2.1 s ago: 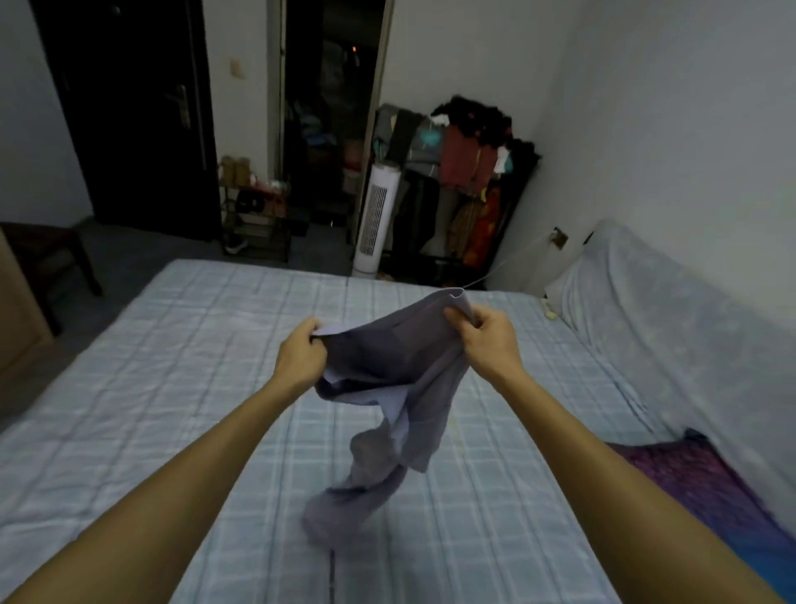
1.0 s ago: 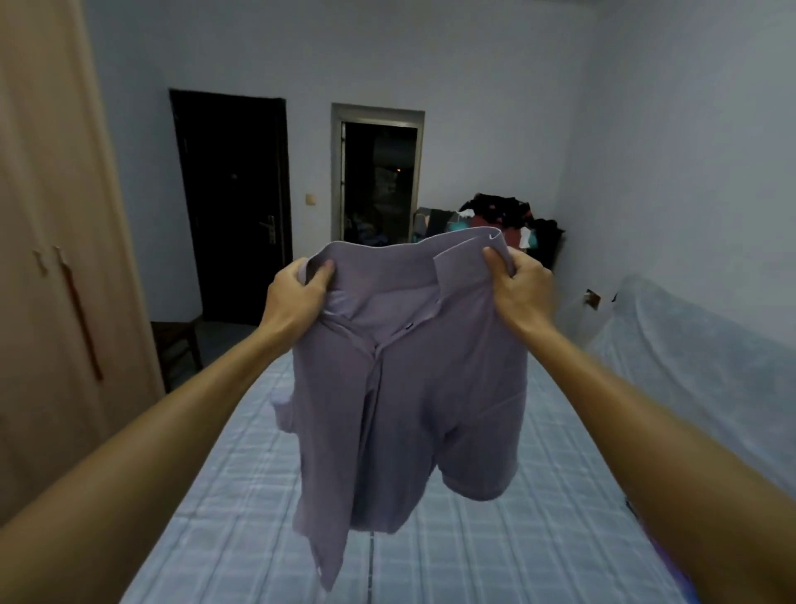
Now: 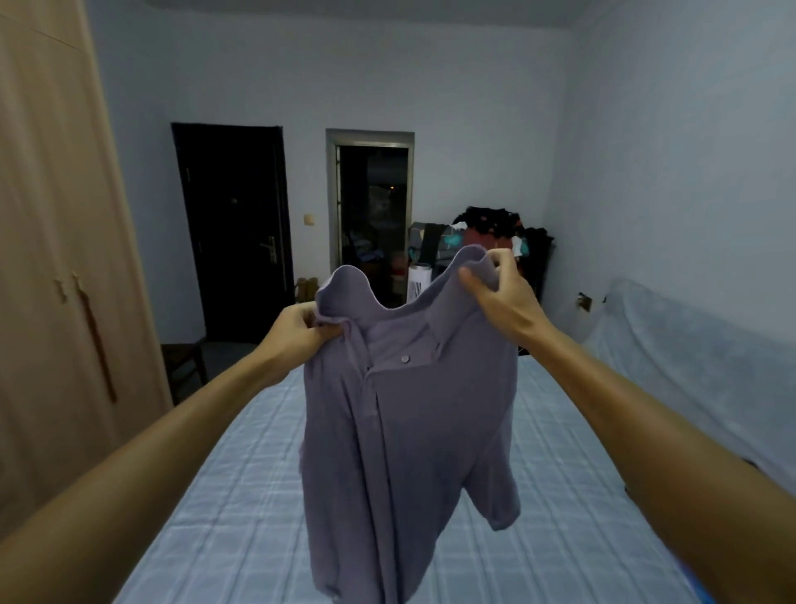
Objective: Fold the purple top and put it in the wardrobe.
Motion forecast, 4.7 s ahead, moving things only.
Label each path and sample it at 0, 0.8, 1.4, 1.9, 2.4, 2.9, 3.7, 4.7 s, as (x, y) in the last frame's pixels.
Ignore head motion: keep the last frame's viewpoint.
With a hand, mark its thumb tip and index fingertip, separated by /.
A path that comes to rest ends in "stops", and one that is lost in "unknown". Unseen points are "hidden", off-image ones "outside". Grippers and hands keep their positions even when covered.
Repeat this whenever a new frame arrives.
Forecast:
purple polo shirt: (404, 423) (302, 466) (324, 481) (351, 470) (333, 516) (364, 554) (383, 573) (386, 578)
left hand: (345, 323)/(347, 320) (246, 358)/(240, 352) (244, 363)/(246, 355) (271, 416)/(266, 427) (261, 403)/(273, 391) (305, 400)/(297, 405) (354, 451)/(345, 450) (358, 503)/(346, 488)
right hand: (463, 269)/(479, 264) (407, 303)/(396, 321) (390, 335)/(393, 281) (398, 325)/(417, 298) (438, 339)/(426, 353) (428, 383)/(429, 394) (424, 470)/(429, 462) (402, 490)/(411, 476)

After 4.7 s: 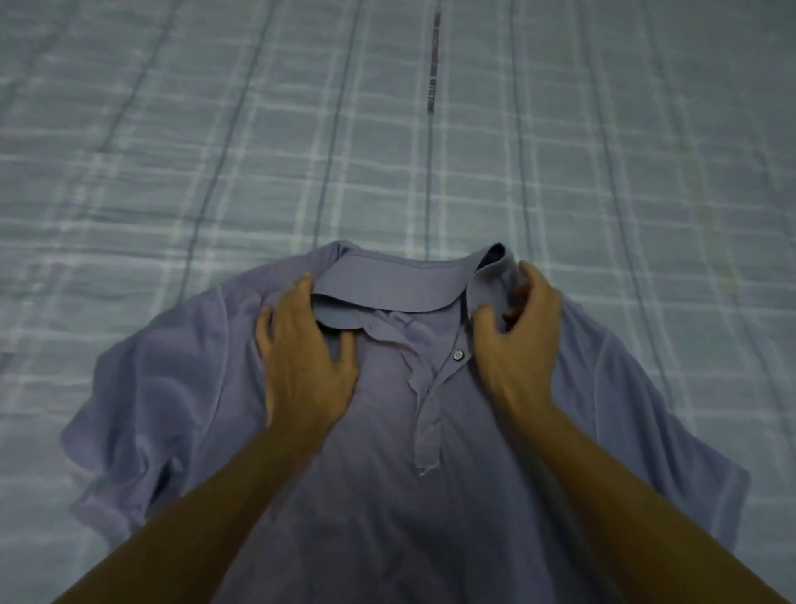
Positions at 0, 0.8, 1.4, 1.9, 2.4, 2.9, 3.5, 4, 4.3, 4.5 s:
purple polo shirt: (417, 498) (415, 505) outside outside outside outside outside outside outside outside
left hand: (344, 322)/(302, 279) (391, 313)/(369, 265) outside outside outside outside outside outside/(112, 588) (166, 437)/(157, 429) (201, 398)/(189, 368)
right hand: (485, 302)/(514, 262) (452, 294)/(476, 256) outside outside outside outside (716, 445)/(701, 435) (412, 550)/(404, 513) outside/(388, 544) outside/(369, 585)

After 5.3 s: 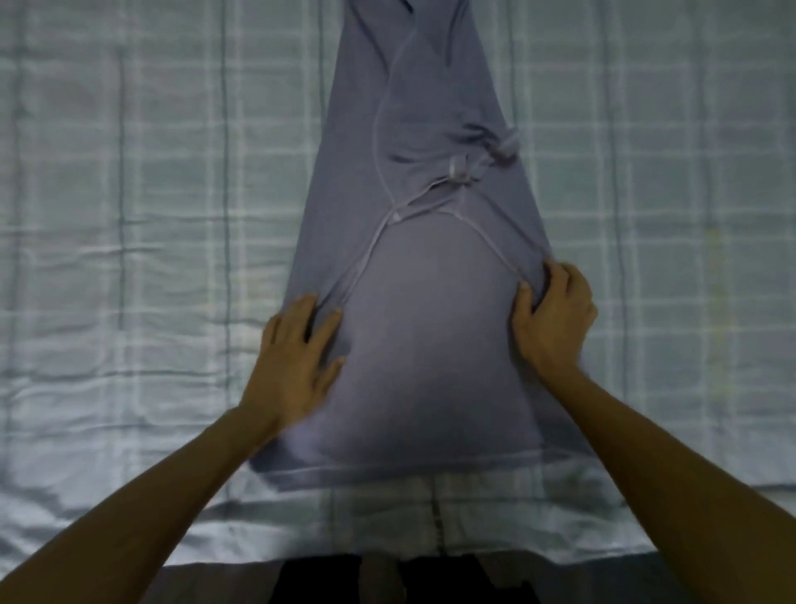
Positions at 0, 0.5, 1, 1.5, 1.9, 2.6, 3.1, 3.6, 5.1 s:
purple polo shirt: (423, 237) (386, 286) (384, 267) (412, 269) (416, 250) (405, 246) (403, 256) (398, 272) (418, 171)
left hand: (342, 353)/(331, 315) (323, 410)/(315, 361) (299, 400)/(308, 383) (379, 490)/(385, 440) (376, 449)/(393, 430) (383, 365)/(375, 331) (392, 393)/(381, 397) (346, 268)/(343, 243) (404, 227)/(396, 157)
right hand: (525, 284)/(548, 266) (469, 406)/(467, 389) (434, 420)/(427, 413) (456, 444)/(455, 413) (441, 460)/(426, 430) (436, 367)/(449, 329) (423, 383)/(438, 402) (442, 292)/(455, 248) (390, 228)/(411, 146)

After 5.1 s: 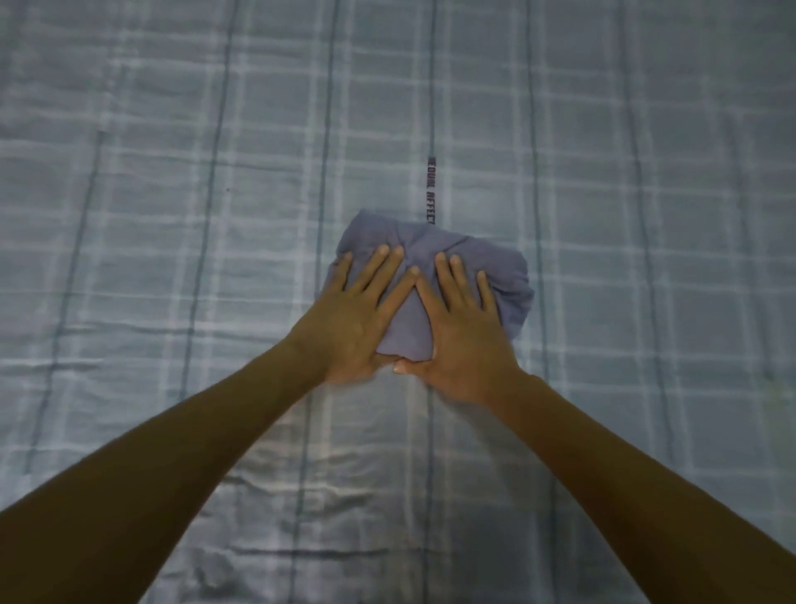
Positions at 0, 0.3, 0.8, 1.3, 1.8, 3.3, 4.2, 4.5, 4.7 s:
left hand: (405, 355)/(401, 272) (369, 344)/(404, 287) unknown
right hand: (388, 361)/(419, 262) (449, 334)/(439, 266) unknown

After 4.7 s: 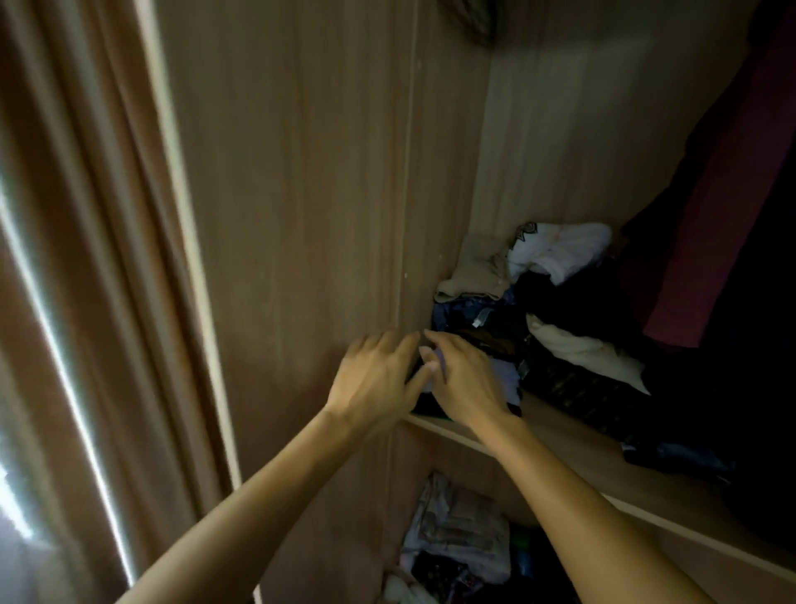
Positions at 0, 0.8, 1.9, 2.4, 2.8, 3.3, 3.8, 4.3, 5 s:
wooden wardrobe door: (298, 286) (326, 241) (482, 255) (484, 269) (480, 261) (479, 276) stops
left hand: (432, 359)/(418, 343) (244, 347)/(220, 312) (630, 396)/(586, 325) (605, 377)/(607, 306) (606, 361)/(611, 294) (633, 351)/(620, 318) outside unknown
right hand: (426, 350)/(427, 327) (252, 371)/(267, 339) (653, 404)/(648, 367) (623, 353)/(625, 329) (626, 343)/(631, 323) (648, 368)/(653, 347) outside unknown

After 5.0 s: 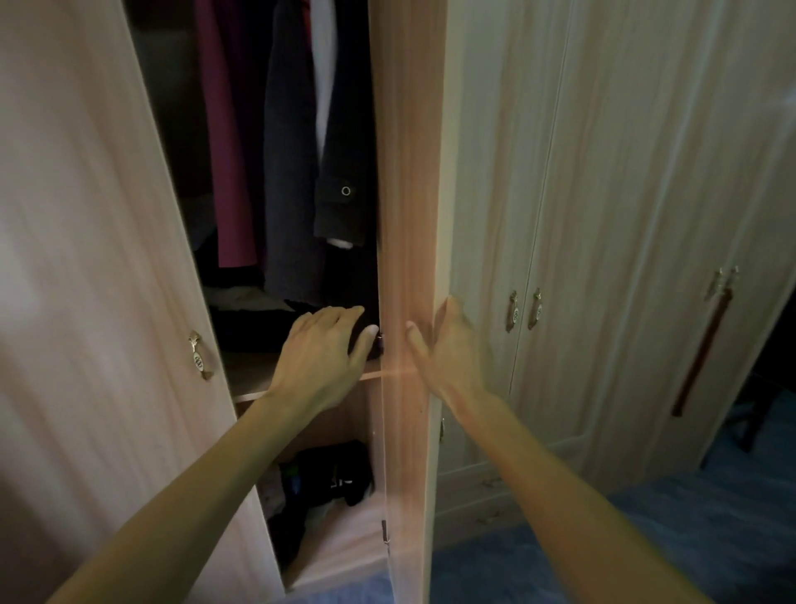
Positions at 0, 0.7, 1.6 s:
wooden wardrobe door: (414, 249) (326, 246) (355, 220)
left hand: (373, 329)/(358, 312) (179, 311)/(175, 299) (146, 280)/(149, 274)
right hand: (410, 319)/(437, 314) (190, 322)/(222, 273) (183, 282)/(202, 245)

